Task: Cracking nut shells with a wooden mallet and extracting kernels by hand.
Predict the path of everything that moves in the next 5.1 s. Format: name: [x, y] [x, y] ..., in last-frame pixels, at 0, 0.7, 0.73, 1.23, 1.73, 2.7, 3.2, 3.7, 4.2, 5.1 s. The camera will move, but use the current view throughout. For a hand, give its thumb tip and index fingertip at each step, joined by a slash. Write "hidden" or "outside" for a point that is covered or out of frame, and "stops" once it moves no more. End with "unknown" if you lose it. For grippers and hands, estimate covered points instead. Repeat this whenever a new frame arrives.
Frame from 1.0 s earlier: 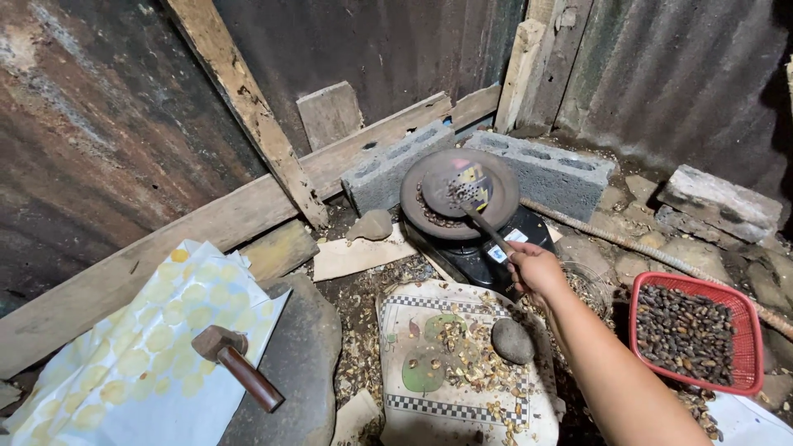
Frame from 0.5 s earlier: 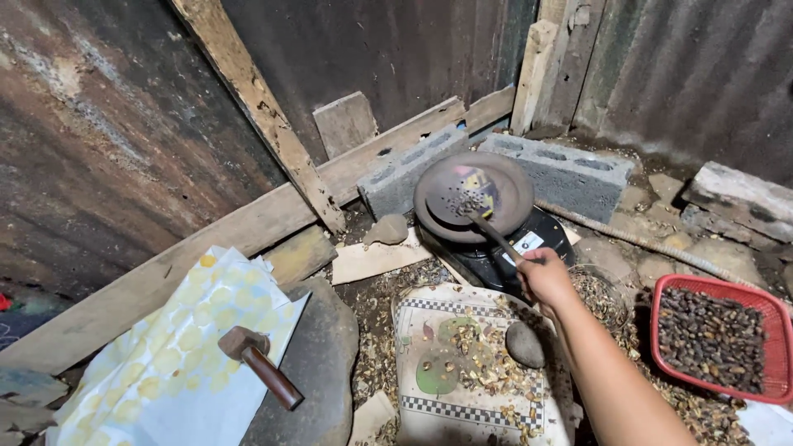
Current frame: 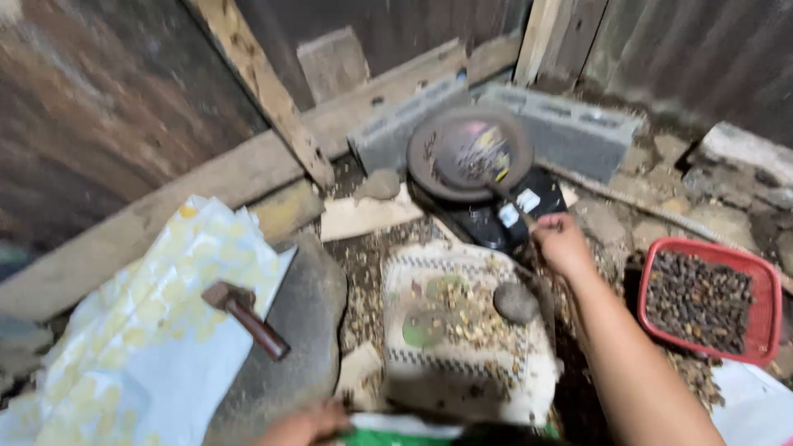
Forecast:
slotted metal spatula with wooden handle: [489, 181] [480, 185] [480, 185] [480, 185] [482, 175] [479, 173] [481, 162] stops
round grey stone: [515, 302] [515, 302] [515, 302] [515, 302] [515, 302] [515, 302] [516, 293] [479, 311] [477, 305] [503, 307]
handful of cracked nut shells: [468, 316] [450, 304] [449, 308] hidden hidden hidden hidden hidden hidden hidden
right hand: [532, 232]/[537, 228] [451, 332]/[448, 304] [453, 332]/[451, 311] [584, 291]/[590, 294] [535, 220]/[526, 216] [538, 211]/[529, 206] [513, 313]/[517, 282] [480, 322]/[481, 296] [472, 321]/[478, 295] [533, 345]/[532, 324]

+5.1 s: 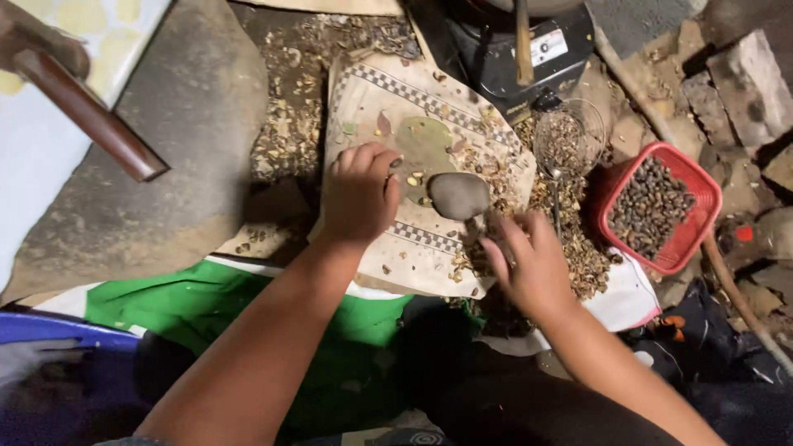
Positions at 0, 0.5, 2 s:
round grey stone: [458, 195] [458, 195] [410, 167]
left hand: [396, 179]/[398, 155] [387, 172]/[392, 143] [384, 183]/[383, 162]
right hand: [475, 245]/[485, 224] [456, 311]/[451, 305] [405, 183]/[415, 144]

